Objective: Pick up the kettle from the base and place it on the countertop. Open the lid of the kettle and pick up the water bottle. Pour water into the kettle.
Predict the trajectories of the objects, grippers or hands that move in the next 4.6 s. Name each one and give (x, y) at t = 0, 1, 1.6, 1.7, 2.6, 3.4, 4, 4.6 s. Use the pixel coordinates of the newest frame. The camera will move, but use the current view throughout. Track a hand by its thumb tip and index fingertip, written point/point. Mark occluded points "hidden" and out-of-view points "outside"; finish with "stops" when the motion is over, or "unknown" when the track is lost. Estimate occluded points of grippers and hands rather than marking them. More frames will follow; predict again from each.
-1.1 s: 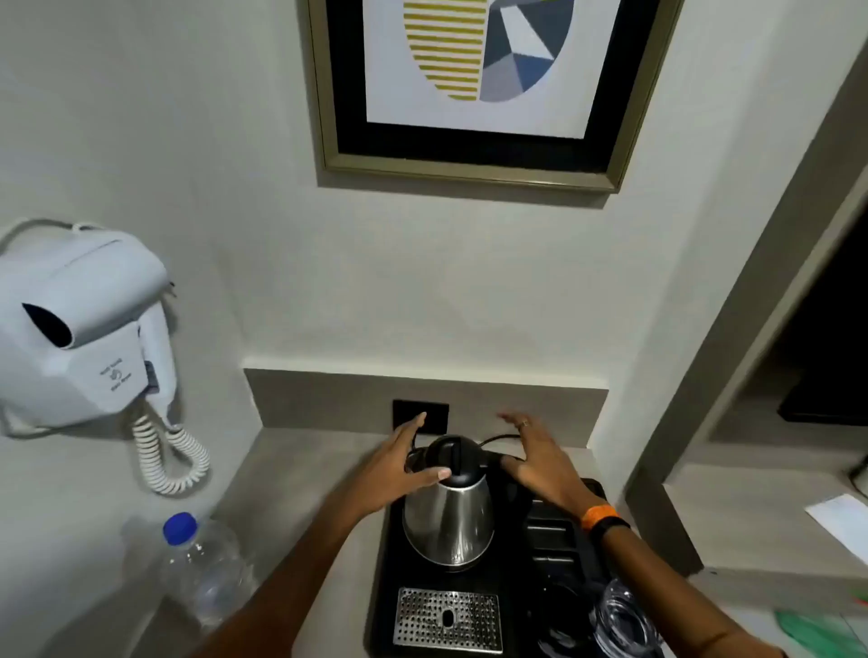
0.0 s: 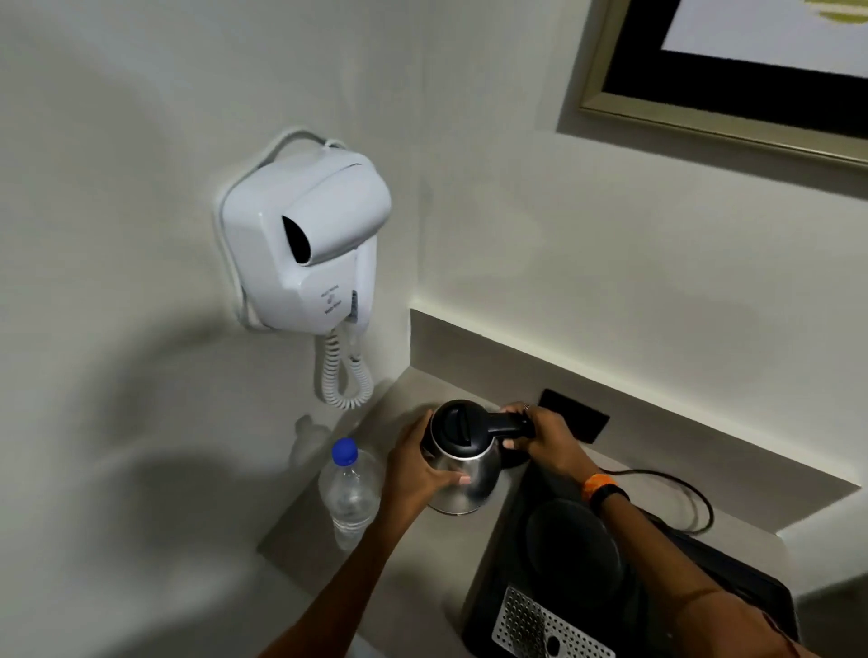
clear plastic water bottle: (351, 498) (351, 498) (351, 498) (351, 498) (381, 520) (380, 491) (411, 431) (423, 435)
blue bottle cap: (345, 452) (345, 452) (345, 452) (345, 452) (372, 459) (397, 421) (411, 399) hidden
left hand: (472, 487)/(448, 420) (469, 485)/(432, 423) (416, 452)/(407, 417) (360, 448)/(352, 418) (404, 445)/(397, 440) (403, 476)/(376, 446) (433, 458)/(421, 415) (431, 465)/(429, 428)
right hand: (518, 450)/(506, 422) (462, 430)/(478, 416) (506, 412)/(494, 422) (506, 412)/(494, 422) (506, 410)/(491, 414) (507, 409)/(493, 417) (508, 413)/(495, 419) (509, 413)/(495, 411)

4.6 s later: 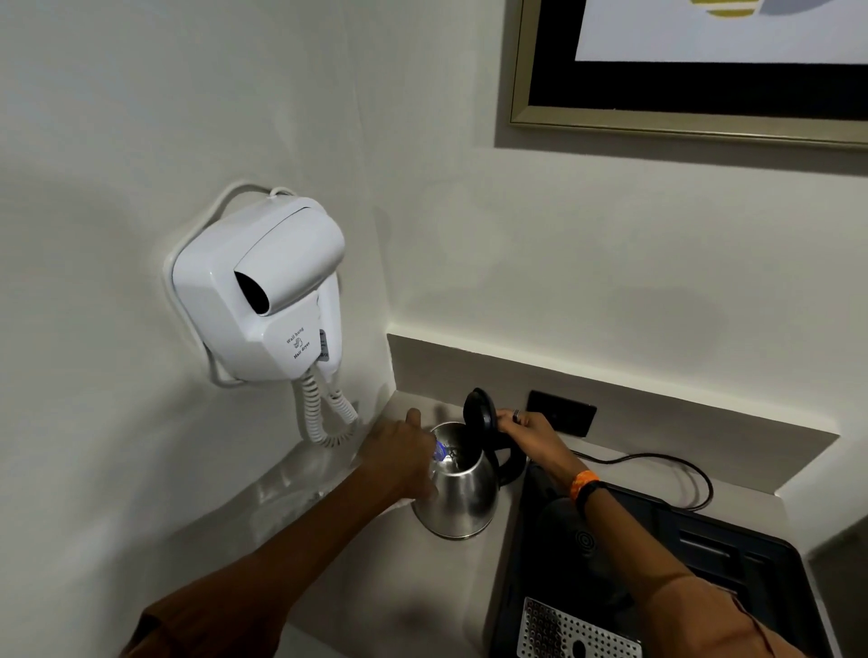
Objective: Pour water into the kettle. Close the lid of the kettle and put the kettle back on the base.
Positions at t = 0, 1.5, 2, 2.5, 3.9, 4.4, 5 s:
steel kettle with black lid and handle: (457, 483) (453, 482) (450, 485) (449, 485) (487, 469) (599, 514) (609, 534)
clear plastic water bottle: (414, 459) (377, 512) (370, 545) (377, 545) (369, 546) stops
blue bottle cap: hidden (348, 470) (349, 479) (351, 490) (353, 499) stops
left hand: (427, 487)/(419, 450) (405, 494)/(376, 465) (377, 482)/(341, 459) (375, 485)/(375, 482) (516, 492)/(429, 421) (635, 546)/(546, 432) (641, 572)/(557, 449)
right hand: (495, 421)/(480, 422) (492, 419)/(478, 426) (462, 428)/(461, 415) (453, 449)/(467, 442) (552, 460)/(542, 427) (675, 523)/(675, 478) (685, 549)/(682, 500)

